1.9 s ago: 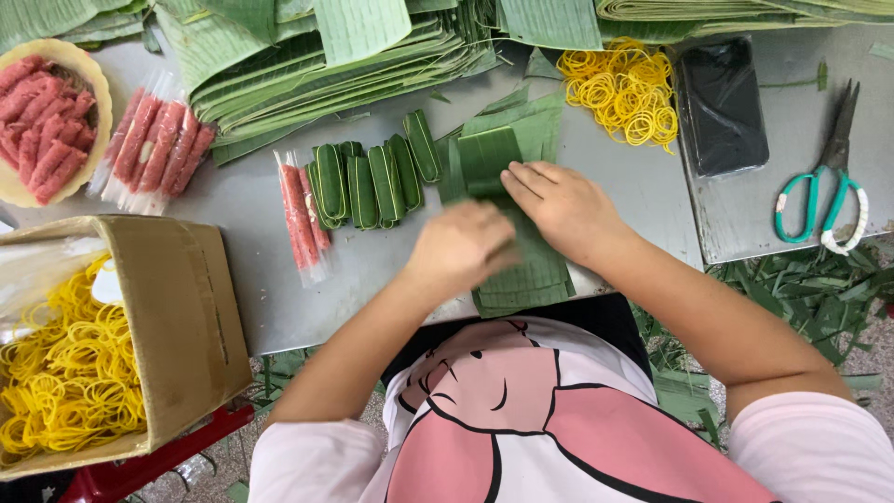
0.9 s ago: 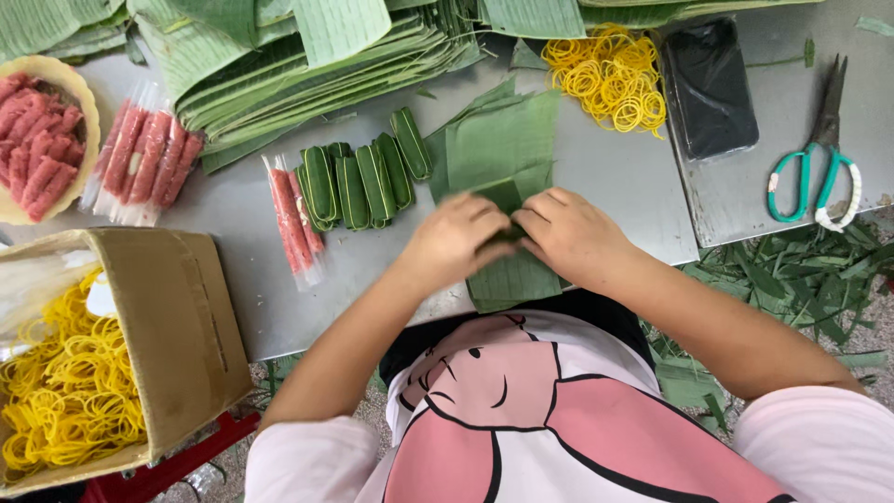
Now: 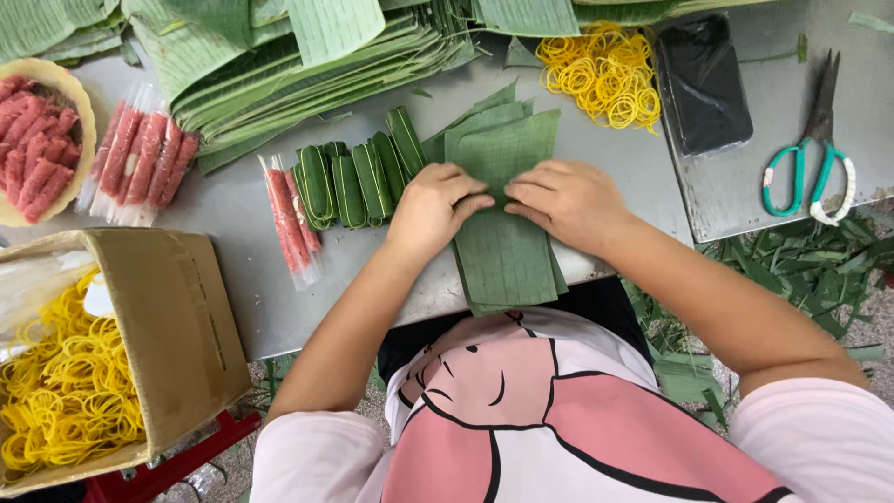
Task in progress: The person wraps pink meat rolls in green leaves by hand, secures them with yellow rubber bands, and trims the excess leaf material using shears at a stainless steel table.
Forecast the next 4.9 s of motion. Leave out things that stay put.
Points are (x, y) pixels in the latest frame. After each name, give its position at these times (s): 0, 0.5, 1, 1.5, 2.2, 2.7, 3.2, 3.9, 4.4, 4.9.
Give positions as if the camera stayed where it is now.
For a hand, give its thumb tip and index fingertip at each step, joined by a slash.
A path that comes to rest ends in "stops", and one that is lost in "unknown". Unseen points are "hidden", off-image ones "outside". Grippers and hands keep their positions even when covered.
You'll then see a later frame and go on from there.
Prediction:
green leaf-wrapped roll: (497, 194) (489, 161) (499, 174) (497, 247) (502, 259) (521, 285) (515, 252) (542, 282) (521, 270) (511, 242)
left hand: (491, 204)/(482, 189) (487, 184)/(477, 144) (499, 185)/(492, 143) (499, 249)/(509, 215) (505, 287)/(494, 200) (490, 281)/(558, 246) (519, 317)/(520, 216) (545, 331)/(524, 228) (542, 315)/(501, 218) (529, 305)/(500, 183)
right hand: (512, 213)/(512, 191) (519, 187)/(503, 153) (522, 186)/(511, 132) (511, 296)/(494, 231) (514, 300)/(493, 232) (517, 287)/(500, 269) (536, 272)/(524, 219) (537, 239)/(523, 243) (607, 103)/(613, 96) (606, 144)/(605, 141)

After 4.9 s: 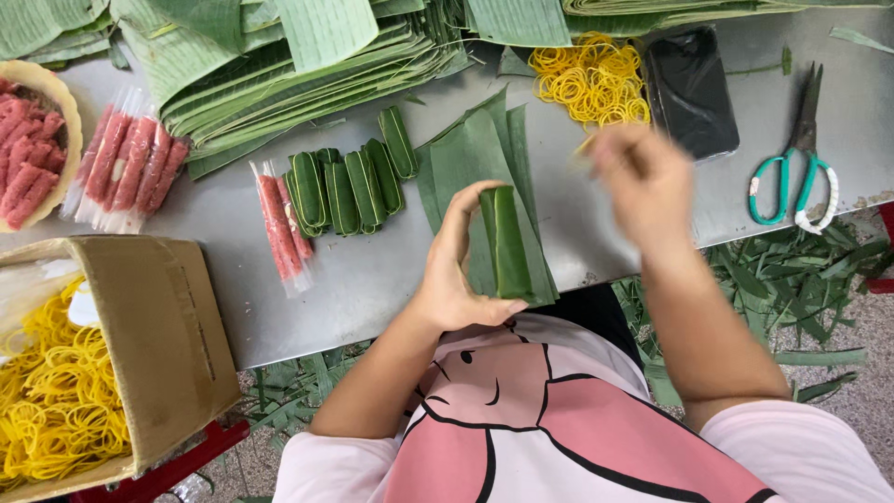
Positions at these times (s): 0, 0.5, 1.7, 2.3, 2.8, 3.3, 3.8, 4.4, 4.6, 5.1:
green leaf-wrapped roll: (506, 245) (486, 230) (479, 241) (447, 309) hidden hidden hidden hidden hidden hidden
bunch of green leaf-wrapped rolls: (349, 184) (349, 184) (349, 184) (349, 184) (346, 170) (357, 167) (440, 228) (437, 269) (355, 363) (324, 366)
yellow rubber band: (585, 144) (483, 229) (475, 247) (439, 308) hidden hidden hidden hidden hidden hidden
left hand: (523, 307)/(495, 185) (511, 291)/(469, 185) (514, 293)/(444, 189) (434, 358)/(427, 230) (345, 168)/(262, 142) (346, 153)/(310, 113) (484, 282)/(379, 177) (468, 307)/(388, 226) (317, 340)/(342, 316) (378, 350)/(281, 370)
right hand: (599, 148)/(598, 145) (527, 267)/(521, 267) (514, 290)/(481, 257) (482, 225)/(471, 237) (381, 134)/(385, 78) (356, 163)/(378, 95) (473, 297)/(454, 146) (470, 303)/(411, 212) (416, 361)/(313, 307) (395, 290)/(363, 275)

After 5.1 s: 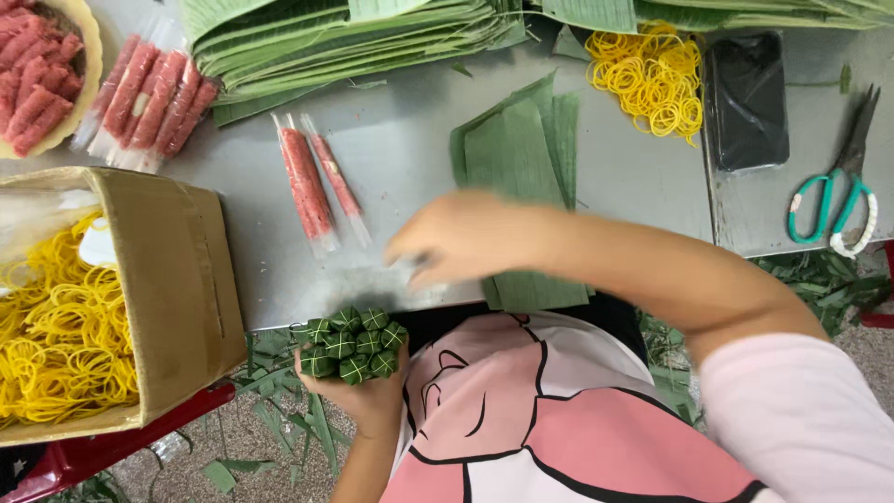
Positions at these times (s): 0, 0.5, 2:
right hand: (435, 275)/(401, 255) (658, 80)/(663, 80) (414, 347)/(411, 352)

